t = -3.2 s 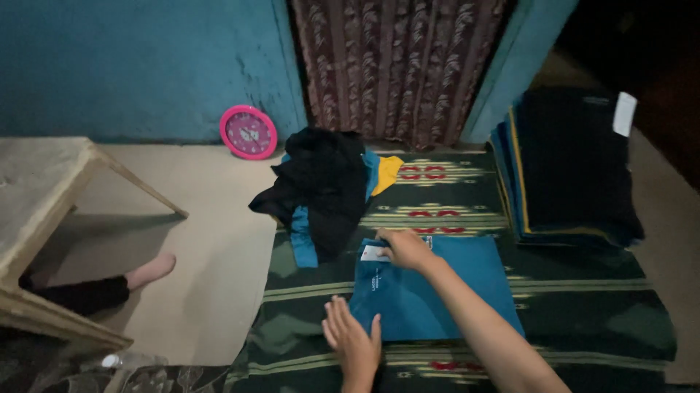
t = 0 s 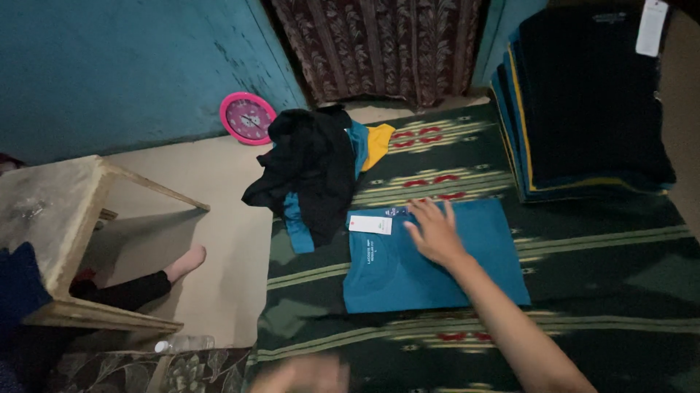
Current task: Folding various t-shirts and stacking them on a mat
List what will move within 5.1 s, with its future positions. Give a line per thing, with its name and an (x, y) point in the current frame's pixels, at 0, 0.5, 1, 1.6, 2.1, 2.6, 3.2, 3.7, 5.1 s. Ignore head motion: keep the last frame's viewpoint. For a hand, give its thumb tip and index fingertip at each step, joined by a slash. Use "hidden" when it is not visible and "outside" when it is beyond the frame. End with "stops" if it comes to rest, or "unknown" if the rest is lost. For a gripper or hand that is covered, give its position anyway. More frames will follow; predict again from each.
folded teal t-shirt: (435, 258) (435, 258) (431, 251) (594, 97) outside (601, 90) (556, 130) (586, 128) (581, 98)
left hand: (328, 350)/(340, 322) (368, 290)/(348, 294) (357, 280)/(336, 274) (530, 27)/(531, 14) outside outside (529, 38)/(510, 29) (614, 73)/(601, 50) (492, 227)/(483, 203)
right hand: (408, 224)/(411, 206) (373, 220)/(376, 208) (404, 227)/(398, 212) outside outside outside (644, 35)/(667, 26) (623, 65)/(632, 39) (558, 223)/(588, 203)

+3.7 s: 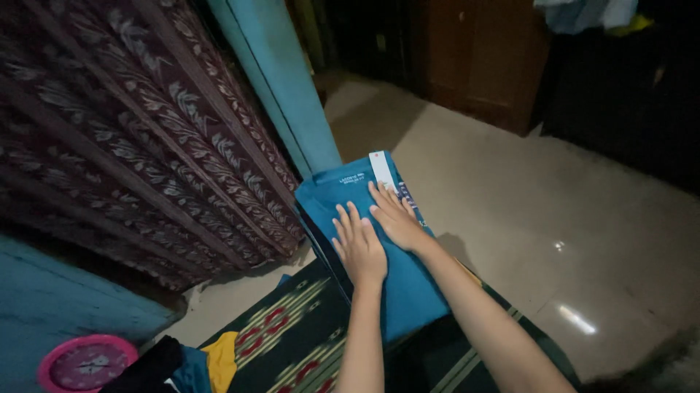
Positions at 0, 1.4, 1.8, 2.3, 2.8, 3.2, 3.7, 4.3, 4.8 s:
folded teal t-shirt: (388, 249) (374, 223) stops
black t-shirt: (151, 371) (151, 371) (151, 371) (151, 371) (151, 371) outside outside outside (388, 387)
left hand: (365, 220)/(349, 202) (366, 391)/(349, 362) outside outside outside outside outside outside outside
right hand: (372, 205)/(368, 181) (424, 341)/(433, 309) (393, 388)/(393, 355) outside outside outside outside outside (527, 323)/(533, 305)

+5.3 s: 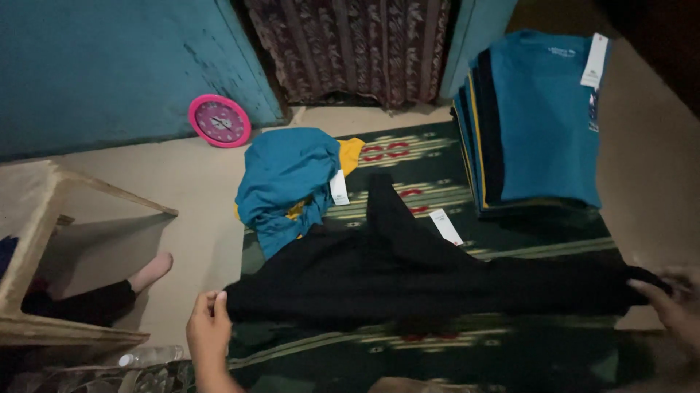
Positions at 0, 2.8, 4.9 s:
black t-shirt: (410, 278) (360, 297) (363, 236)
left hand: (222, 297)/(219, 297) (148, 355)/(166, 340) unknown
right hand: (635, 288)/(646, 278) (557, 344)/(545, 338) outside

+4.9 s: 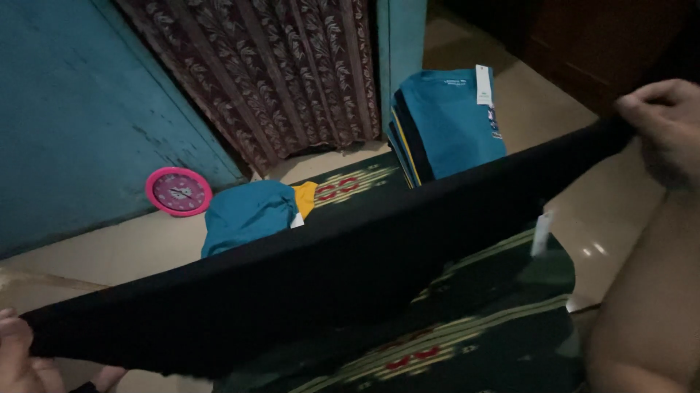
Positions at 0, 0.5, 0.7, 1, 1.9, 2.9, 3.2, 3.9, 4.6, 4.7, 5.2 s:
black t-shirt: (328, 275) (349, 232) (337, 166) (366, 257) (370, 310) (385, 297) (368, 293) (373, 302) (376, 307) (371, 304) (353, 315)
right hand: (632, 104)/(634, 100) (618, 42)/(633, 49) (634, 24)/(648, 29) unknown

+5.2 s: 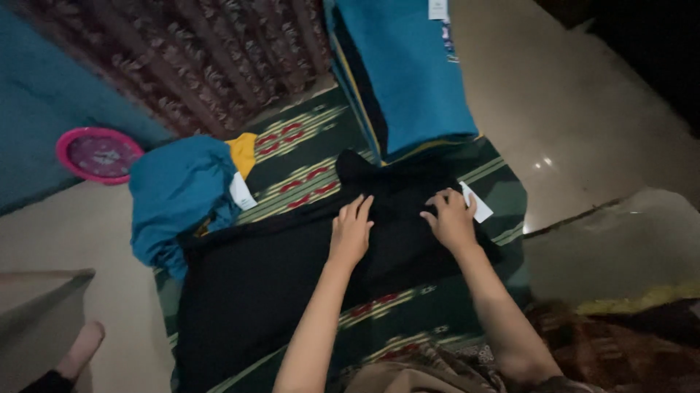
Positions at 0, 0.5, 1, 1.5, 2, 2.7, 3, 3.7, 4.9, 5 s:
black t-shirt: (317, 271) (316, 266) (321, 267) (320, 264) (320, 266) (336, 248) (337, 246) (338, 269) (352, 270) (353, 268)
left hand: (370, 225)/(370, 200) (379, 208)/(370, 206) (394, 203)/(384, 197) (378, 233)/(381, 223) (369, 255)/(381, 240) (248, 238)/(238, 225) (207, 248)/(208, 240) (187, 364)/(186, 337) (193, 312)/(189, 327) (185, 323)/(185, 333)
right hand: (424, 215)/(430, 204) (418, 207)/(431, 209) (409, 226)/(428, 182) (460, 214)/(449, 205) (455, 224)/(459, 218) (417, 177)/(424, 167) (435, 166)/(438, 158) (476, 208)/(479, 202) (488, 178)/(491, 181) (493, 176)/(496, 180)

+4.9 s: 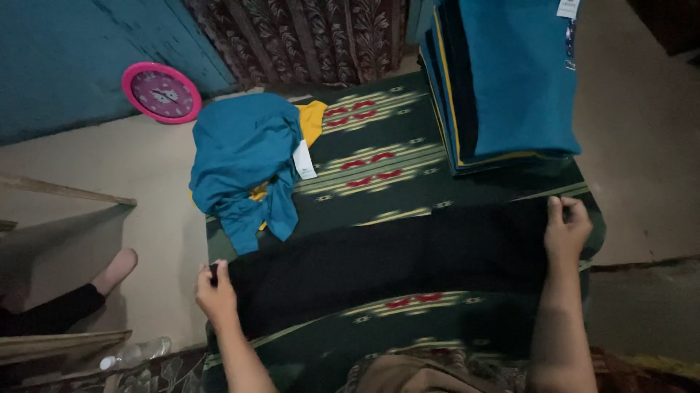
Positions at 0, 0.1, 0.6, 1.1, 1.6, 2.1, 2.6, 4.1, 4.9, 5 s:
black t-shirt: (388, 260) (391, 259) (392, 249) (372, 252) (361, 258) (373, 252) (376, 253) (391, 249) stops
left hand: (224, 264)/(218, 277) (216, 273)/(214, 282) (239, 236)/(221, 237) (302, 251)/(283, 238) (432, 208)/(412, 189) (446, 288)/(458, 270) (451, 291)/(458, 285) (394, 248)/(373, 221) (251, 285)/(245, 270) (247, 288)/(245, 273)
right hand: (554, 199)/(556, 203) (561, 199)/(563, 203) (534, 173)/(548, 178) (501, 210)/(517, 211) (503, 219)/(517, 219) (543, 291)/(529, 262) (507, 319)/(506, 279) (444, 219)/(445, 194) (412, 260)/(407, 248) (422, 252)/(414, 244)

